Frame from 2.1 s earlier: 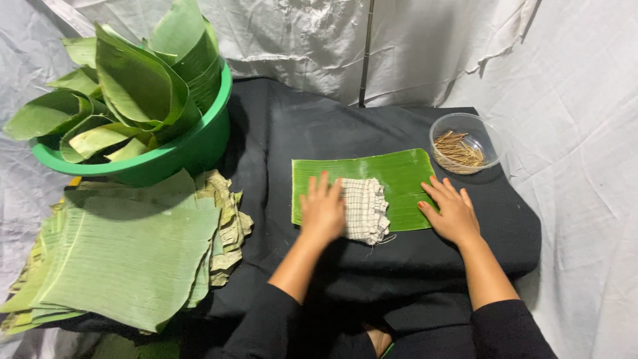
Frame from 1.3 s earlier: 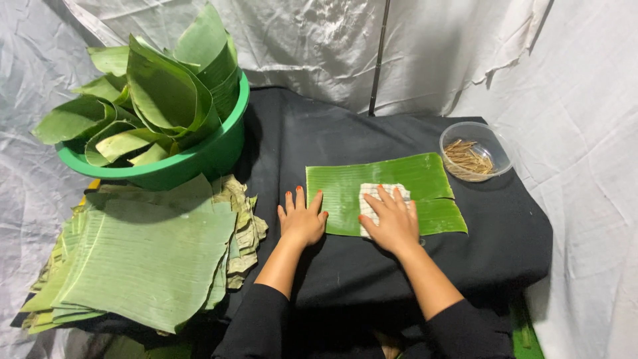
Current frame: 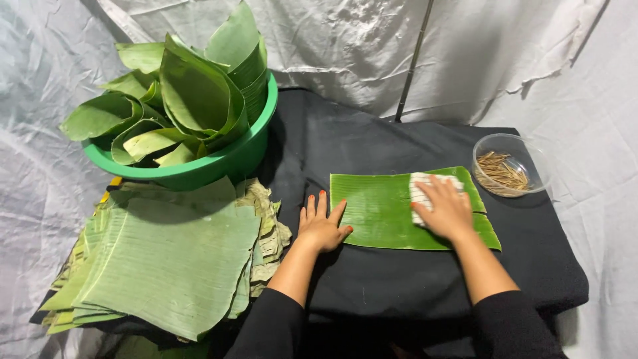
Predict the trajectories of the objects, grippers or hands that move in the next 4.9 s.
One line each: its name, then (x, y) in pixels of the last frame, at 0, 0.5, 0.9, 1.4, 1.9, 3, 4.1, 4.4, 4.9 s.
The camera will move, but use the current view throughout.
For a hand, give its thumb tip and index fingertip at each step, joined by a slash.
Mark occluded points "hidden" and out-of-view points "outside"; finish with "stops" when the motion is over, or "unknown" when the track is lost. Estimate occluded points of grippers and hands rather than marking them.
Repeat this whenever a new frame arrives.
white checkered cloth: (436, 198) (411, 196) (401, 190) (433, 188) (420, 202) (453, 220) (528, 229) (527, 229) (533, 236)
right hand: (413, 203)/(416, 184) (387, 200)/(390, 184) (382, 198)/(381, 180) (406, 190)/(411, 175) (395, 208)/(394, 189) (422, 226)/(423, 203) (493, 233)/(496, 210) (495, 232)/(498, 209) (479, 239)/(486, 213)

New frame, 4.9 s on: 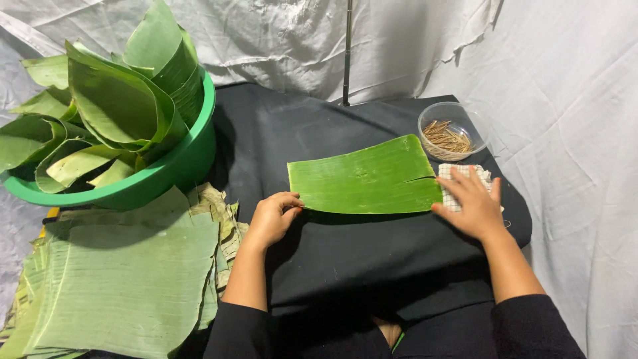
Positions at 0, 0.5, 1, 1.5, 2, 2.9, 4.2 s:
glossy green banana leaf piece: (363, 181) (361, 178) (361, 188) (344, 188) (338, 192) (340, 191) (351, 200)
left hand: (298, 211)/(303, 205) (287, 198)/(293, 192) (270, 184)/(274, 175) (255, 179)/(257, 171) (262, 178)/(258, 176) (271, 186)/(273, 179) (287, 189)/(280, 172)
right hand: (432, 205)/(436, 179) (444, 199)/(428, 187) (450, 180)/(448, 176) (415, 152)/(414, 152) (406, 190)/(404, 163) (392, 183)/(388, 170) (424, 149)/(402, 162)

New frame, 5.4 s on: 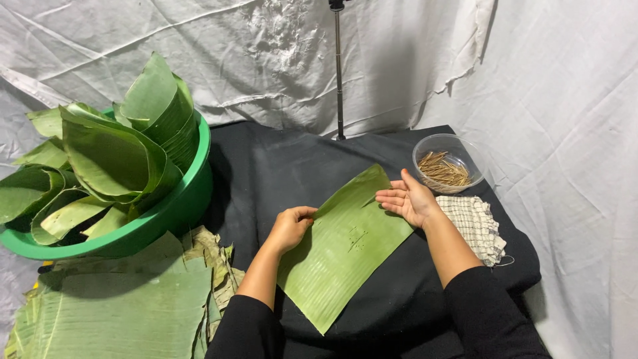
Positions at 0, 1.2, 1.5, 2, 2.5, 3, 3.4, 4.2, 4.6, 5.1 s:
glossy green banana leaf piece: (341, 244) (345, 243) (349, 232) (349, 225) (342, 206) (343, 204) (347, 201) (357, 216) (358, 226) (368, 220)
left hand: (311, 224)/(318, 214) (311, 233)/(308, 215) (301, 218)/(307, 199) (296, 215)/(306, 203) (305, 205)/(306, 206) (308, 204)/(304, 205) (358, 246)/(345, 197) (345, 253)/(345, 219) (347, 246)/(357, 230) (351, 251)/(348, 220)
right hand: (405, 168)/(388, 183) (386, 196)/(392, 182) (386, 216)/(387, 205) (384, 215)/(386, 210) (384, 217)/(382, 210) (379, 220)/(383, 208) (380, 210)/(385, 202) (368, 210)/(382, 204) (368, 204)/(380, 199) (378, 200)/(389, 195)

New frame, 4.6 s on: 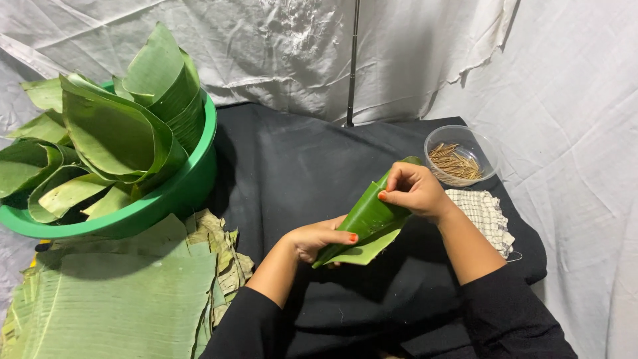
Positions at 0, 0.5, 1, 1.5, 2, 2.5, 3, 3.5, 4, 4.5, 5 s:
glossy green banana leaf piece: (369, 218) (378, 213) (389, 222) (380, 206) (379, 194) (374, 173) (376, 165) (371, 174) (352, 193) (349, 202) (352, 205)
left hand: (357, 239)/(366, 223) (360, 244)/(357, 212) (356, 247)/(365, 237) (358, 225)/(363, 211) (354, 215)/(361, 196) (351, 201)/(356, 184) (355, 206)/(348, 176) (345, 216)/(353, 188) (351, 204)/(338, 179) (359, 216)/(355, 213) (354, 209)/(352, 204)
right hand: (381, 197)/(393, 193) (389, 193)/(401, 188) (404, 198)/(412, 192) (404, 183)/(396, 170) (401, 192)/(399, 165) (362, 201)/(379, 176) (364, 196)/(369, 180) (370, 193)/(372, 185) (362, 227)/(359, 198) (352, 250)/(353, 199) (377, 217)/(369, 206)

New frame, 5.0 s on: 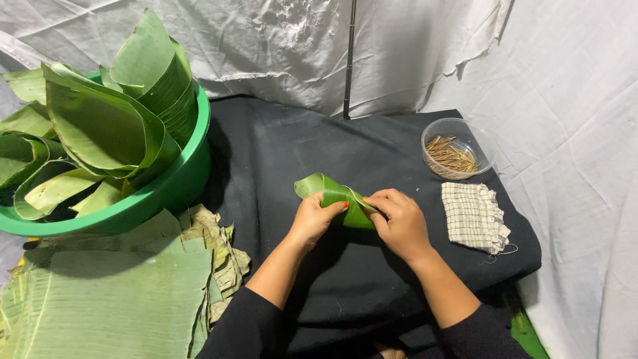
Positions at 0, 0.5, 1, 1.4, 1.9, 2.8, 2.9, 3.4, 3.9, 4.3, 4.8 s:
glossy green banana leaf piece: (347, 202) (346, 211) (346, 206) (344, 192) (362, 161) (391, 160) stops
small wooden toothpick: hidden hidden hidden hidden hidden hidden hidden (444, 143) (425, 147) (412, 154) (408, 158)
left hand: (350, 206)/(347, 201) (348, 211)/(350, 210) (331, 198)/(333, 198) (351, 202)/(340, 192) (369, 167)/(352, 162) (403, 167)/(390, 165) (402, 166)/(390, 165) (402, 166)/(390, 165) stops
right hand: (372, 214)/(365, 203) (358, 219)/(353, 216) (359, 212)/(351, 207) (366, 217)/(352, 202) (402, 214)/(395, 199) (453, 153)/(450, 155) (453, 150)/(450, 156) (451, 150)/(452, 151) (435, 149)/(426, 149) (423, 153)/(417, 152) (416, 159)/(414, 158)

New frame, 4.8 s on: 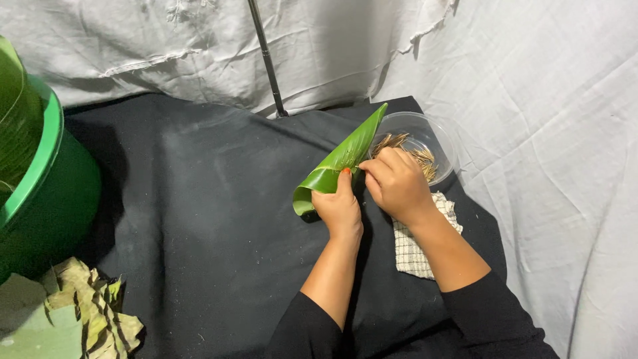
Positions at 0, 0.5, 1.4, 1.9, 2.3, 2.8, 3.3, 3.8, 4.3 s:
glossy green banana leaf piece: (340, 163) (337, 165) (340, 162) (353, 160) stops
small wooden toothpick: (356, 167) (350, 168) (351, 166) (360, 166) (361, 166) (365, 168) (364, 169) (371, 171) (369, 167)
right hand: (366, 168)/(363, 167) (360, 169)/(355, 168) (362, 165)/(356, 166) (367, 162)/(364, 165) (368, 163)/(366, 165) (370, 166)/(371, 168) (370, 167)/(369, 168) (375, 168)/(382, 157) (376, 171)/(386, 157)

